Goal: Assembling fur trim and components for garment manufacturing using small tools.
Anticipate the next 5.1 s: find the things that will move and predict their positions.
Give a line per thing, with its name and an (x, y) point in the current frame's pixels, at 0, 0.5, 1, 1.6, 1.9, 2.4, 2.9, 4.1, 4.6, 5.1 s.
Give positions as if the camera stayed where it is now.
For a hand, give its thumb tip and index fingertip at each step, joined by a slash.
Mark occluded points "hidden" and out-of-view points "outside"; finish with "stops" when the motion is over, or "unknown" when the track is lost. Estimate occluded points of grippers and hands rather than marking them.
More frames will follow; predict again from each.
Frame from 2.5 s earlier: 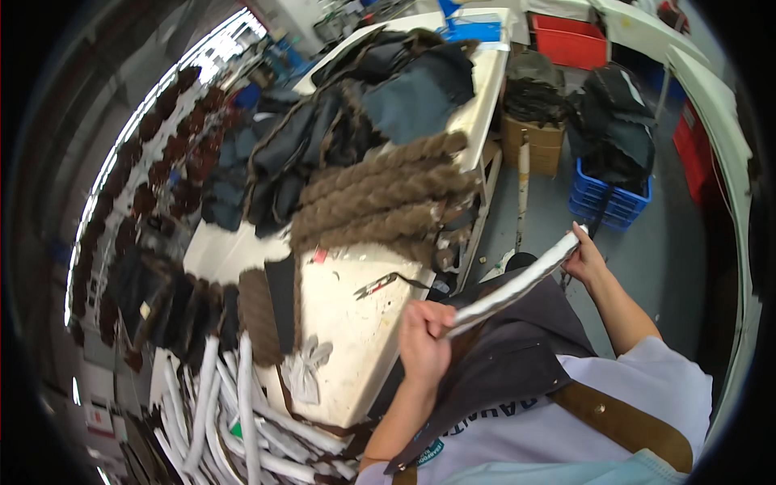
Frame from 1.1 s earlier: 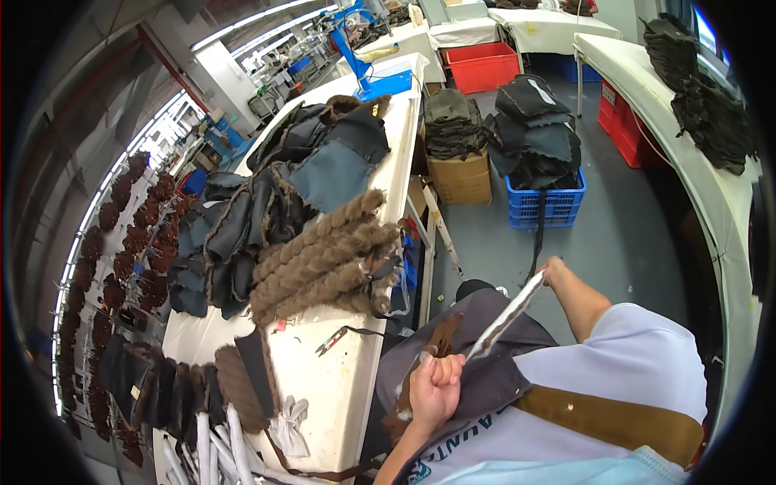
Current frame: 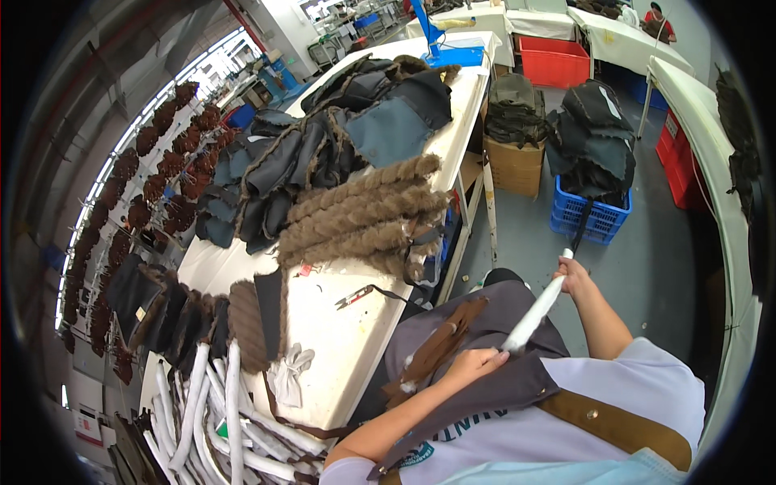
fur trim tube with white padding: (538, 308) (537, 311) (545, 301) (466, 367) (394, 373) (376, 367) (405, 387) (433, 354) (362, 349) (378, 355)
brown fabric pull strip: hidden (501, 361) (484, 375) (376, 365) (305, 309) (310, 322) (319, 337) (366, 329) (314, 309) (311, 310)
left hand: (509, 355)/(498, 365) (485, 382)/(476, 386) (451, 411)/(430, 424) (385, 386)/(398, 352) (325, 322)/(325, 313) (307, 302)/(303, 314) (310, 306)/(305, 318) (380, 352)/(386, 318) (327, 314)/(320, 317) (318, 302)/(310, 314)
right hand: (560, 255)/(563, 262) (556, 268)/(557, 269) (576, 247)/(575, 251) (506, 370)/(496, 366) (355, 365)/(364, 374) (331, 356)/(336, 358) (383, 386)/(400, 387) (456, 364)/(443, 366) (320, 326)/(326, 340) (364, 350)/(374, 368)

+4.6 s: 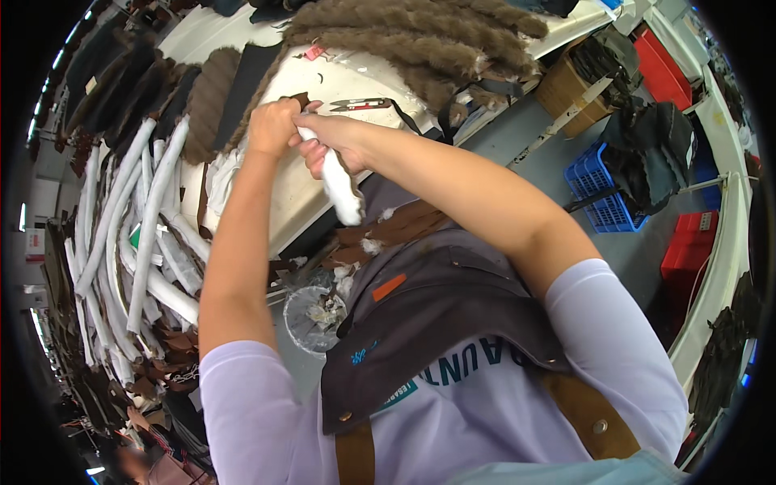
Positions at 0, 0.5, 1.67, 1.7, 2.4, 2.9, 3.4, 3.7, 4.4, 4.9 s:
fur trim tube with white padding: (333, 173) (351, 190) (371, 216) (371, 218) (381, 164) (379, 191) (436, 226) (421, 204) (398, 220) (359, 198)
brown fabric pull strip: (297, 102) (292, 104) (283, 103) (284, 102) (266, 87) (217, 144) (387, 176) (374, 211) (329, 198) (309, 194)
red-handled thread snips: (360, 105) (360, 105) (360, 105) (360, 105) (360, 105) (360, 105) (360, 105) (360, 105) (360, 105) (362, 145)
left hand: (311, 113)/(301, 114) (306, 96)/(289, 109) (302, 96)/(281, 110) (301, 96)/(281, 110) (284, 94)/(276, 89) (251, 141)/(245, 141) (415, 192)/(401, 176) (402, 230)/(396, 220) (333, 201)/(357, 229) (315, 201)/(337, 184)
right hand: (296, 125)/(296, 145) (343, 177)/(346, 208) (398, 238)/(417, 247) (407, 244)/(424, 255) (546, 253)/(538, 249) (497, 226)/(499, 200) (429, 254)/(425, 204) (411, 207)/(404, 219) (391, 164)/(397, 160) (363, 151)/(354, 171)

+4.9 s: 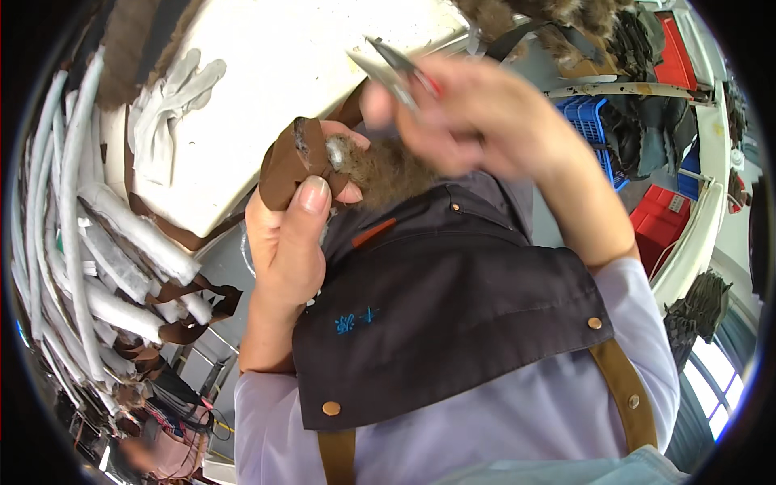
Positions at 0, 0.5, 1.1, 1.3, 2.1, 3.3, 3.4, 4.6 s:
fur trim tube with white padding: (388, 172) (417, 151) (422, 155) (417, 159) (399, 191) (403, 162) (403, 163) (409, 163)
brown fabric pull strip: (293, 160) (312, 152) (331, 157) (328, 158) (332, 169) (313, 178) (313, 178) (319, 181)
red-handled thread snips: (406, 79) (425, 206) (403, 200) (401, 203) (481, 137) (414, 222) (415, 218) (391, 211)
left hand: (311, 181)/(341, 137) (327, 177)/(360, 119) (354, 179)/(379, 142) (344, 176)/(376, 139) (336, 198)/(378, 154) (350, 209)/(356, 132) (350, 208)/(356, 131) (344, 207)/(367, 149)
right hand: (405, 89)/(371, 113) (437, 178)/(427, 249) (417, 181)/(420, 239) (411, 186)/(416, 242) (469, 187)/(448, 149) (442, 213)/(421, 257) (444, 208)/(417, 256) (400, 191)/(404, 245)

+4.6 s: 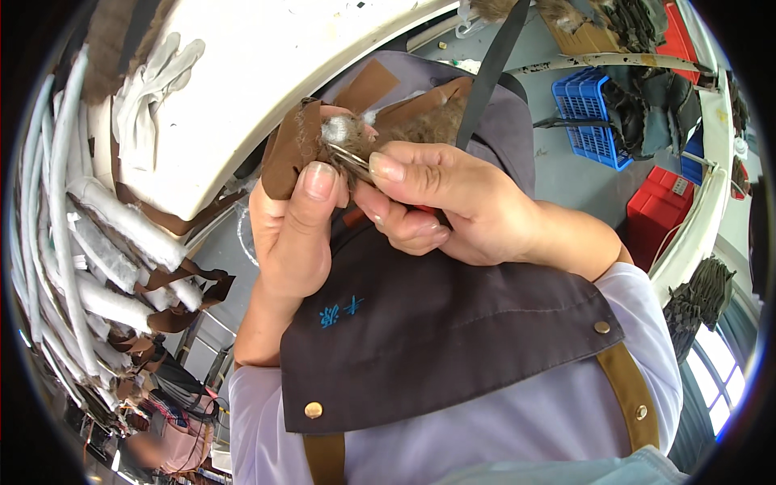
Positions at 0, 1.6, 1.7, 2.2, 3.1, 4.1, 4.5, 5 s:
fur trim tube with white padding: (59, 209) (59, 209) (59, 209) (59, 209) (59, 209) hidden (637, 85) (641, 177)
brown fabric pull strip: (292, 145) (178, 125) (206, 148) (407, 160) (389, 146) (545, 273) hidden hidden
red-handled thread snips: (371, 173) outside stops
left hand: (317, 169)/(347, 111) (209, 134)/(243, 132) (258, 154)/(273, 142) (351, 133)/(412, 118) (295, 206)/(273, 162) unknown

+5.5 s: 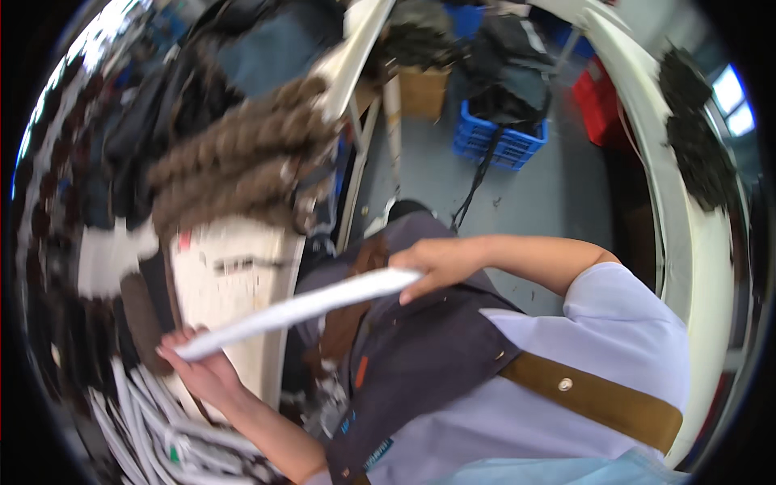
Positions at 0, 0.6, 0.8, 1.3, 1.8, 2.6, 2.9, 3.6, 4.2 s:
fur trim tube with white padding: (303, 307) (197, 342) (195, 348) (201, 357) (188, 351) (171, 357) (180, 348) (190, 332) (193, 290)
red-handled thread snips: (235, 264) (235, 264) (235, 264) (227, 242) (266, 341) (268, 340) (274, 343) (274, 312) (253, 249)
left hand: (156, 348)/(176, 347) (191, 343)/(202, 311) (191, 346)/(204, 333) (212, 365)/(206, 339) (186, 351)/(197, 336) (170, 354)/(179, 336) (184, 346)/(208, 338) (214, 321)/(231, 321) (226, 286)/(228, 259)
right hand: (408, 304)/(402, 283) (257, 353)/(262, 356) (234, 319)/(248, 316) (240, 248)/(236, 236) (258, 339)/(278, 357) (262, 342)/(282, 356) (263, 346)/(278, 352) (263, 325)/(259, 319) (252, 284)/(242, 267)

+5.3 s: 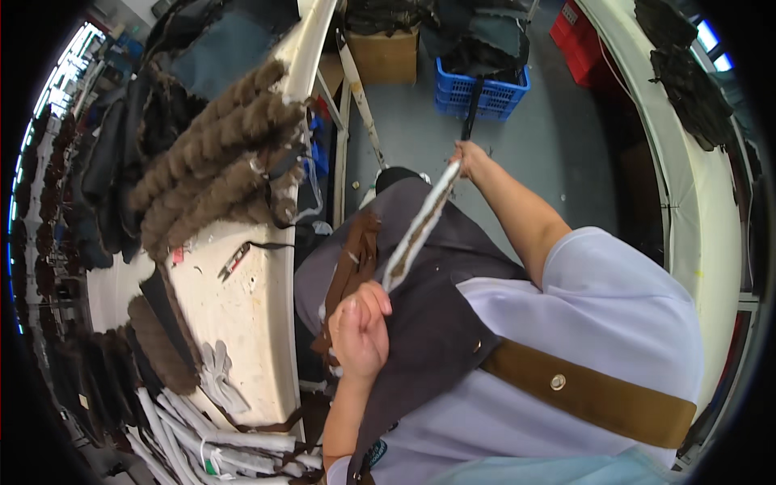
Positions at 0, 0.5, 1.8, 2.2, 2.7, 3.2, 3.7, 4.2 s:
fur trim tube with white padding: (422, 227) (438, 205) (437, 208) (449, 205) (470, 189) (399, 259) (302, 315) (297, 338)
left hand: (350, 302)/(364, 331) (371, 256)/(373, 269) (418, 283)/(408, 300) (423, 303)/(407, 322) (412, 329)/(401, 348) (246, 403)/(225, 369) (225, 308)/(222, 302) (181, 306)/(190, 319)
right hand: (455, 142)/(461, 148) (488, 115)/(488, 124) (454, 133)/(448, 147) (457, 138)/(460, 143) (487, 127)/(489, 126) (426, 133)/(424, 150) (314, 336)/(319, 342) (237, 355)/(248, 344)

